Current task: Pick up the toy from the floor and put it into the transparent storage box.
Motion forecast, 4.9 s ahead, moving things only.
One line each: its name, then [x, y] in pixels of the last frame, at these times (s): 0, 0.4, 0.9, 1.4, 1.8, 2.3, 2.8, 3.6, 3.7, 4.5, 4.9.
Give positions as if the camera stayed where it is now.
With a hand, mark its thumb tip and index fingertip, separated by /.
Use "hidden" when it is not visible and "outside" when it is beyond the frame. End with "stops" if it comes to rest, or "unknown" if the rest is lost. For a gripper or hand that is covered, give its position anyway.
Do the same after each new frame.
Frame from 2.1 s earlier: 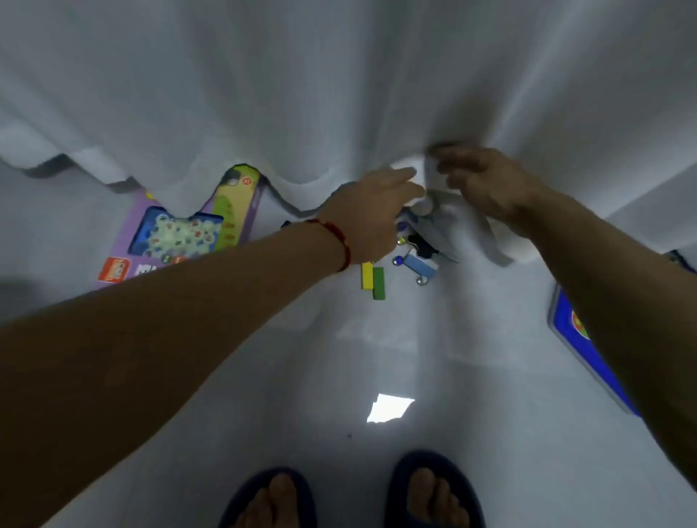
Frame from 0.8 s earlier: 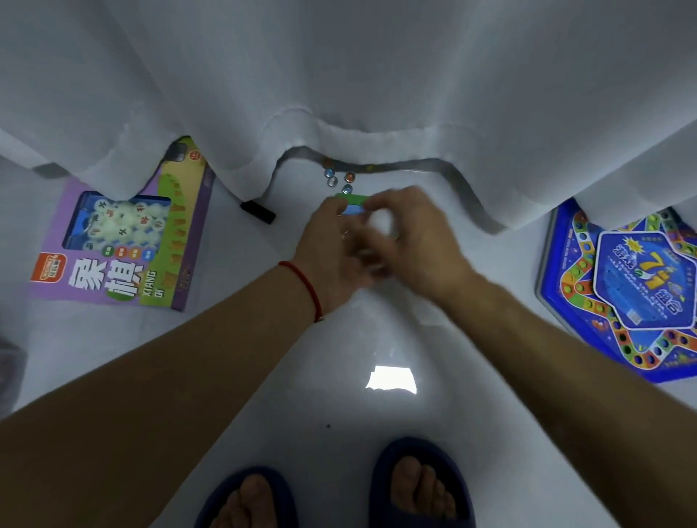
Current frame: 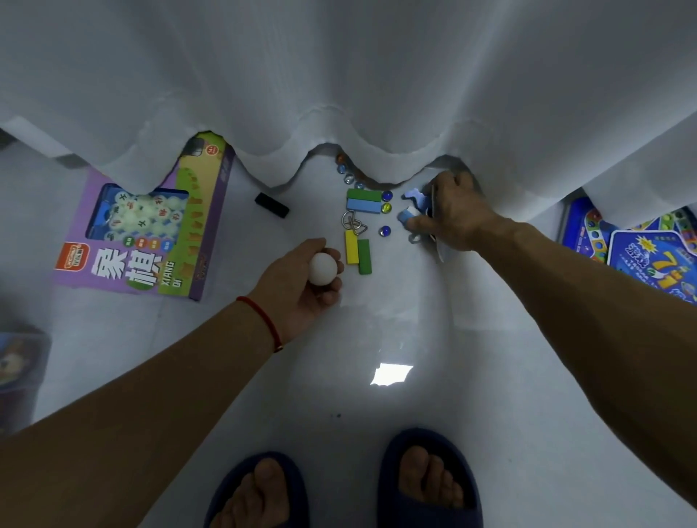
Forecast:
white ball: [322, 269] [301, 293] [122, 378] outside outside hidden hidden hidden hidden hidden hidden
blue and black flat toy pieces: [425, 216] [442, 237] [402, 337] [287, 412] hidden hidden hidden hidden hidden hidden hidden
handful of glass marbles: [351, 177] [351, 177] [351, 177] [351, 177] [351, 177] [351, 177] [351, 177] [351, 177] [351, 177] [380, 173] hidden
left hand: [328, 242]/[337, 259] [308, 258]/[318, 278] [324, 349]/[303, 353] [208, 369]/[205, 375] outside outside [280, 244]/[285, 206] [317, 184]/[317, 175] [321, 183]/[321, 169] [310, 180]/[318, 175] [307, 223]/[333, 218]
right hand: [404, 224]/[427, 194] [425, 240]/[446, 219] [384, 326]/[394, 313] [272, 374]/[267, 374] unknown

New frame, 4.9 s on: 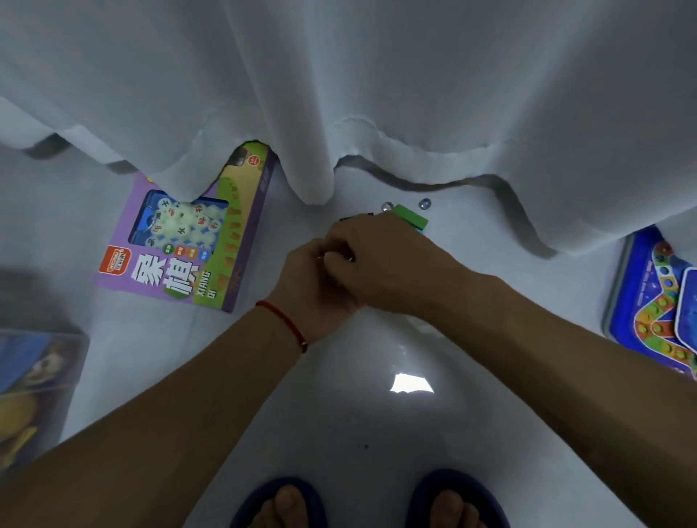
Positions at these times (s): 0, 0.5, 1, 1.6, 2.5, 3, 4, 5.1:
handful of glass marbles: hidden hidden hidden [271, 268] [346, 333] [324, 379] hidden hidden
left hand: [347, 243]/[373, 239] [271, 142]/[281, 136] [284, 205]/[298, 208] [277, 242]/[281, 247] [359, 296]/[371, 311] [333, 335]/[359, 346] outside [355, 229]/[357, 222]
right hand: [325, 249]/[332, 254] [430, 204]/[421, 196] [388, 205]/[379, 192] [333, 191]/[317, 164] [425, 264]/[432, 233] [365, 325]/[363, 327] [75, 430]/[43, 466] [397, 231]/[409, 216]

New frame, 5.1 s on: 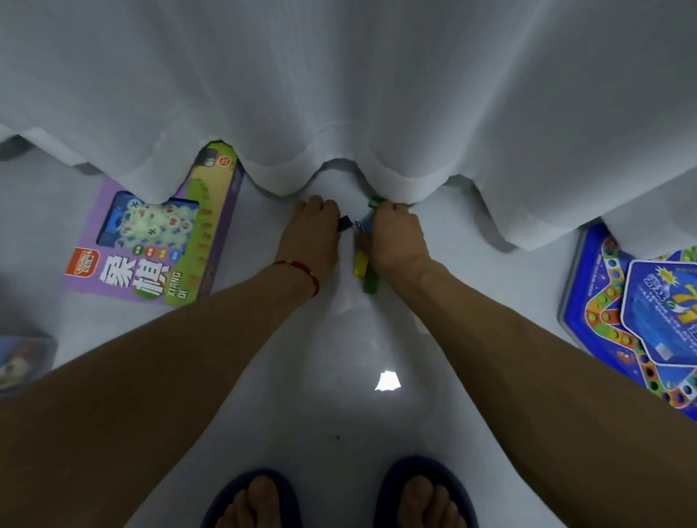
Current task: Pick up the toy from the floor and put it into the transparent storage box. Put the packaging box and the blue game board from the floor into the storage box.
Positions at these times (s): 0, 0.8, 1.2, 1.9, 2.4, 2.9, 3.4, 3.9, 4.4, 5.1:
yellow, green and black blocks: [364, 269] [357, 272] [300, 406] hidden hidden hidden hidden hidden hidden hidden
green and blue blocks with metal ring: [369, 218] [390, 306] [409, 387] hidden hidden hidden hidden hidden hidden hidden
purple chess packaging box: [155, 229] [155, 229] [155, 229] [155, 229] [157, 226] [212, 280] [206, 279] [128, 360] outside outside
left hand: [327, 228]/[328, 220] [351, 283]/[336, 279] [293, 367]/[309, 400] outside outside outside outside outside unknown
right hand: [367, 229]/[379, 214] [424, 244]/[410, 230] [403, 366]/[386, 377] unknown

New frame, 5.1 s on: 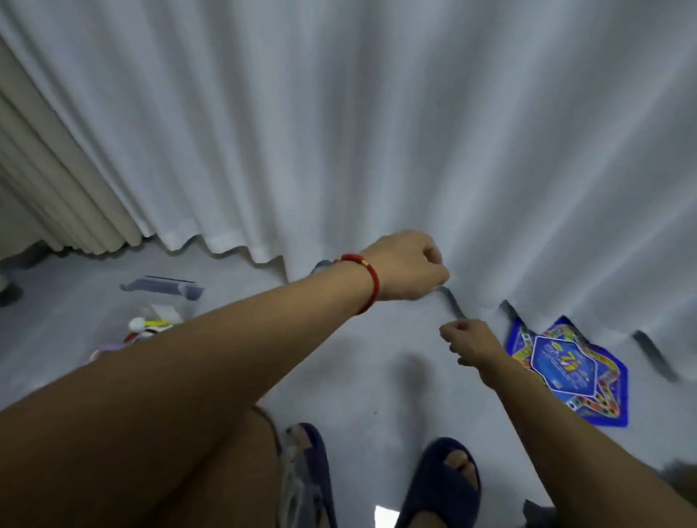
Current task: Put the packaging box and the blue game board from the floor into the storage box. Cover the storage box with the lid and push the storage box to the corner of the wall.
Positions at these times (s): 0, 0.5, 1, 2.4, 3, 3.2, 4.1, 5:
blue hexagonal game board: [566, 368] [568, 364] [545, 354] [100, 381] [104, 396] stops
clear lid with black handle: outside outside outside outside outside outside [109, 388] [172, 373]
left hand: [444, 267]/[445, 268] [447, 312]/[442, 306] [402, 308]/[401, 305] [15, 443]/[6, 444] outside outside [79, 366]/[62, 329] [99, 390]/[68, 367]
right hand: [444, 336]/[445, 344] [555, 389]/[575, 416] [518, 365]/[525, 378] [123, 410]/[137, 405] outside outside [110, 320]/[119, 333] [160, 289]/[191, 283]

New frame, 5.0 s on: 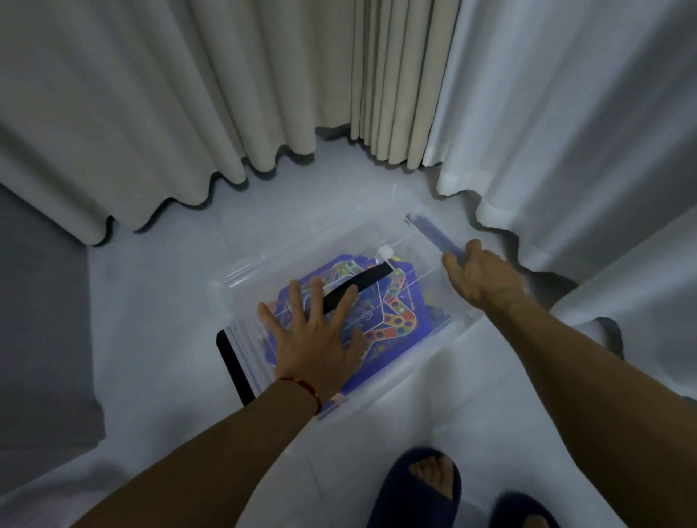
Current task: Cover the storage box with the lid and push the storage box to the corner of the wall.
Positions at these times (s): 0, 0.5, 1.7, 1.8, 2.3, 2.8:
blue hexagonal game board: [354, 316] [354, 316] [350, 328] [321, 319] [153, 278] [104, 262]
clear lid with black handle: [354, 290] [358, 290] [360, 290] [329, 275] [150, 241] [86, 246]
transparent storage box: [354, 321] [354, 321] [367, 313] [342, 300] [197, 269] [141, 275]
left hand: [360, 326]/[347, 282] [361, 325]/[355, 283] [241, 324]/[216, 324] [209, 330]/[196, 330] [24, 380]/[35, 360] [89, 319]/[77, 329]
right hand: [445, 250]/[465, 257] [445, 237]/[470, 251] [475, 277]/[492, 277] [449, 252]/[458, 245] [216, 164]/[242, 153] [128, 248]/[155, 201]

